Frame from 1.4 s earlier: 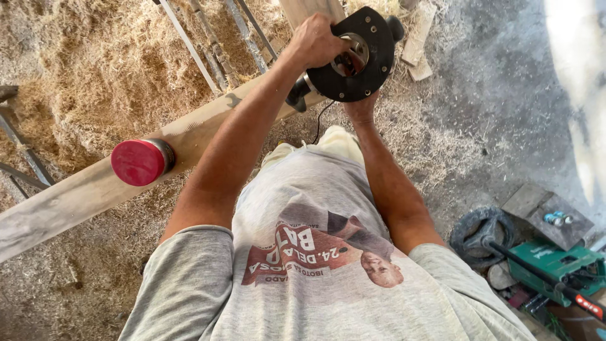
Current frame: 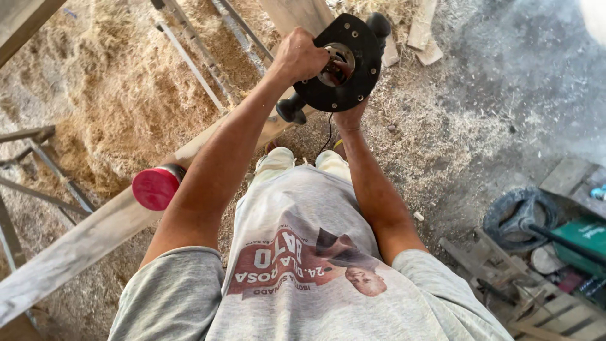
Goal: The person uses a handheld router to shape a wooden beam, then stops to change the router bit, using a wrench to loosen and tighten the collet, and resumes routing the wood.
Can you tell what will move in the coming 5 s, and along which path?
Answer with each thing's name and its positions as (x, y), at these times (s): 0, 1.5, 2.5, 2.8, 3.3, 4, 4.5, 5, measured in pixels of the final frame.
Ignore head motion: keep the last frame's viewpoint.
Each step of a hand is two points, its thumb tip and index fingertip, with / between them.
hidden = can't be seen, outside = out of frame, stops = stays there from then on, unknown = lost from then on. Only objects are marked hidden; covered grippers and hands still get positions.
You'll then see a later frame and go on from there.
black handheld router: (337, 64) (349, 59) (344, 58) stops
left hand: (324, 51)/(316, 59) (339, 43)/(330, 53) (330, 47)/(325, 57) (329, 46)/(322, 57) (334, 48)/(330, 58) (330, 51)/(327, 58) stops
right hand: (325, 70)/(337, 50) (342, 74)/(346, 57) (330, 60)/(336, 40) (326, 59)/(339, 41) (334, 62)/(345, 40) (334, 64)/(348, 44) (329, 67)/(337, 45) (331, 64)/(345, 52)

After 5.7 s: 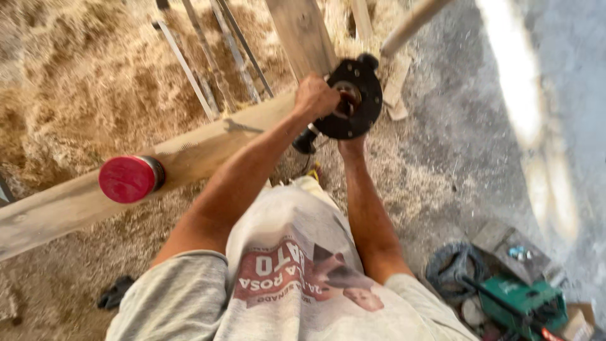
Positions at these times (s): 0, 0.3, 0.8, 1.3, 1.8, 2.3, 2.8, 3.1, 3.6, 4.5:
small metal wrench: (241, 127) (241, 127) (241, 127) (241, 127) (241, 127) (241, 127) (241, 127) (241, 127) (226, 130) hidden
left hand: (336, 91)/(325, 92) (335, 87)/(325, 91) (327, 90)/(322, 96) (327, 89)/(317, 95) (324, 91)/(320, 96) (323, 93)/(317, 98) (327, 91)/(321, 98) (337, 89)/(330, 91) (349, 91)/(338, 91) (341, 87)/(331, 86)
right hand: (338, 100)/(345, 84) (334, 94)/(345, 75) (329, 95)/(336, 78) (328, 97)/(332, 81) (331, 95)/(334, 80) (334, 95)/(336, 81) (340, 109)/(351, 98) (280, 177)/(279, 174) (246, 136)/(249, 121) (255, 149)/(258, 145)

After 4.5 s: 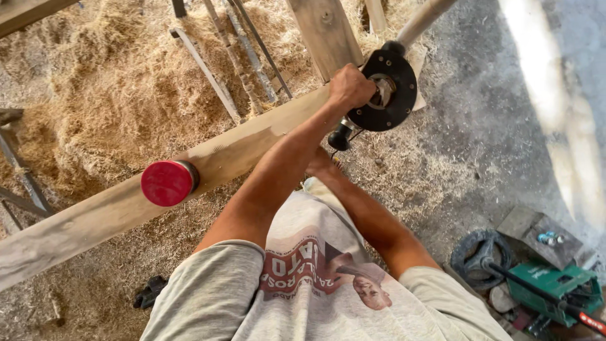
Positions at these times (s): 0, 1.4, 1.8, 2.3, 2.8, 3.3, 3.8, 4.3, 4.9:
black handheld router: (382, 91) (362, 91) (360, 91) (364, 89) stops
left hand: (372, 81)/(360, 81) (350, 86)/(346, 90) (348, 85)/(342, 89) (350, 85)/(348, 88) stops
right hand: (287, 148)/(289, 144) (392, 93)/(388, 96) (387, 88)/(387, 93) (380, 73)/(384, 80) (379, 76)/(382, 78) (380, 75)/(385, 80) (385, 86)/(388, 92) (389, 84)/(390, 89) (382, 121)/(390, 89)

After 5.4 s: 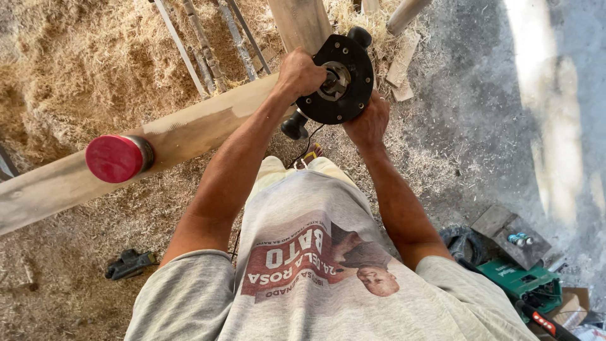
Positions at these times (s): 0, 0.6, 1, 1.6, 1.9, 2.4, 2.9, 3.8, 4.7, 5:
small metal wrench: hidden hidden hidden hidden hidden (371, 103) (365, 109) (361, 117) (361, 121) (361, 122)
right hand: (338, 101)/(351, 93) (342, 97)/(357, 91) (337, 95)/(352, 93) (362, 87)/(362, 86) (353, 84)/(354, 86) (368, 103)/(365, 103) (362, 104)/(354, 96) (355, 113)/(350, 109) (343, 121)/(358, 105) (360, 122)/(363, 119)

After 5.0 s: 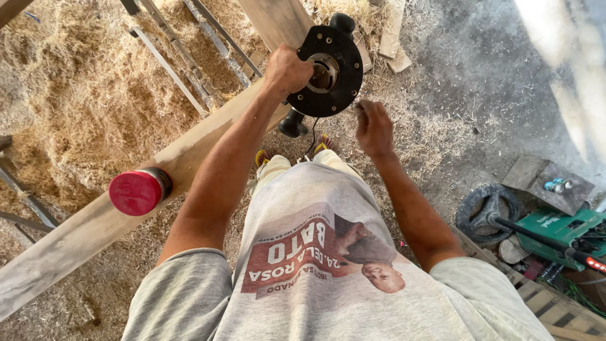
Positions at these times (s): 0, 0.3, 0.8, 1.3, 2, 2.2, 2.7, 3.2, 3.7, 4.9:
black handheld router: (322, 73) (319, 74) (318, 77) (319, 78) (321, 77) (321, 77) (321, 76) (321, 78) (324, 80) (336, 77)
small metal wrench: (358, 105) (364, 72) hidden hidden hidden hidden hidden hidden hidden hidden
left hand: (306, 68)/(301, 72) (303, 69)/(300, 73) (302, 71)/(298, 78) (302, 74)/(299, 79) (303, 73)/(301, 77) (301, 72)/(300, 75) (305, 68)/(301, 73) (305, 71)/(297, 75) (309, 71)/(303, 76) (316, 74)/(314, 77)
right hand: (357, 105)/(359, 101) (364, 74)/(364, 78) (349, 61)/(345, 65) (353, 73)/(345, 74) (353, 75)/(348, 80) (355, 78)/(347, 81) (338, 109)/(342, 84) (336, 113)/(346, 95) (328, 109)/(346, 95) (350, 94)/(356, 75)

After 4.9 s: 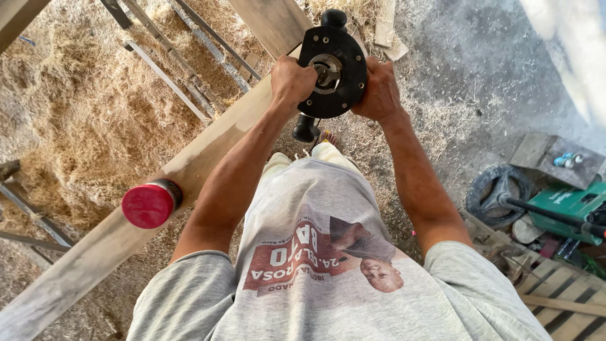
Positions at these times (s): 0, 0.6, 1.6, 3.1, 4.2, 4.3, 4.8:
black handheld router: (326, 74) (310, 75) (313, 77) (314, 91) stops
left hand: (306, 74)/(305, 77) (280, 65)/(281, 78) (303, 80)/(307, 55) (306, 101)/(302, 59) (302, 107)/(303, 74) stops
right hand: (341, 89)/(345, 71) (333, 84)/(328, 64) (332, 83)/(330, 60) (342, 70)/(328, 73) (349, 72)/(332, 79) (348, 72)/(334, 80) (339, 74)/(342, 82)

